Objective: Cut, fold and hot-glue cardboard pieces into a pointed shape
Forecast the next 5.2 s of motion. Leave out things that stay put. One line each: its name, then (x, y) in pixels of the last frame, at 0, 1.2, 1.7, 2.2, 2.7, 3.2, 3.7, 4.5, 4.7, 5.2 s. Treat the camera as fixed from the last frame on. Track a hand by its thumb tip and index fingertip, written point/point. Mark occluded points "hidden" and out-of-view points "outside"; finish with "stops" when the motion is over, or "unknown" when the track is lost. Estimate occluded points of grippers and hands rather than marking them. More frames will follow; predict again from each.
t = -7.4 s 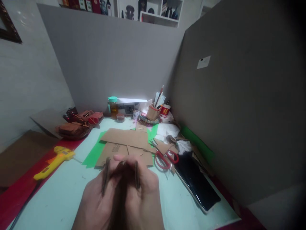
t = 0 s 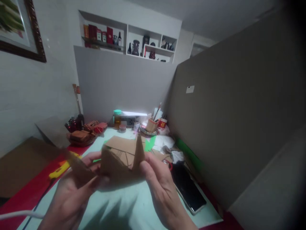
brown cardboard cutout with pointed flaps: (114, 171) (130, 165) (122, 156) (119, 162) (123, 158) (128, 161) (128, 168) (116, 150) (114, 154) (114, 163)
left hand: (105, 170)/(108, 154) (130, 146)/(119, 130) (122, 135)/(122, 132) (123, 142)/(125, 145) (127, 142)/(127, 138) (132, 136)/(133, 137) (133, 137)/(132, 145) (113, 130)/(112, 136) (110, 134)/(110, 140) (114, 136)/(115, 144)
right hand: (142, 162)/(135, 175) (140, 147)/(132, 155) (130, 143)/(131, 155) (126, 144)/(128, 162) (130, 148)/(134, 163) (130, 148)/(136, 164) (130, 148)/(133, 164) (121, 155)/(123, 142) (122, 156)/(123, 143) (121, 157)/(120, 149)

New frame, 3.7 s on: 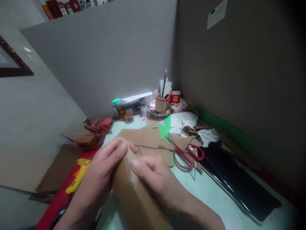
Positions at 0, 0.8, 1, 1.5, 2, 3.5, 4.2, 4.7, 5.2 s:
brown cardboard cutout with pointed flaps: (133, 198) (105, 173) (104, 179) (108, 195) (109, 163) (113, 198) (105, 218) (124, 189) (122, 191)
left hand: (129, 140)/(135, 150) (93, 139)/(98, 147) (91, 146)/(97, 153) (101, 146)/(108, 155) (110, 183)/(109, 152) (106, 178)/(112, 171) (88, 212)/(96, 191) (111, 182)/(119, 175) unknown
right hand: (130, 159)/(142, 182) (116, 179)/(112, 155) (120, 175)/(111, 159) (120, 176)/(114, 165) (108, 169)/(97, 158) (118, 175)/(102, 177) (114, 204)/(100, 186) (131, 174)/(116, 170) (126, 173)/(118, 167)

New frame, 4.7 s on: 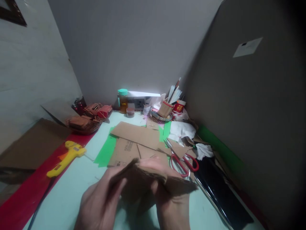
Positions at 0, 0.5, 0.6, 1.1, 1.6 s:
brown cardboard cutout with pointed flaps: (139, 187) (138, 189) (137, 188) (137, 203) (133, 203)
right hand: (148, 172)/(139, 165) (140, 169)/(135, 163) (140, 165)/(135, 156) (142, 180)/(133, 162) (138, 177)/(133, 175)

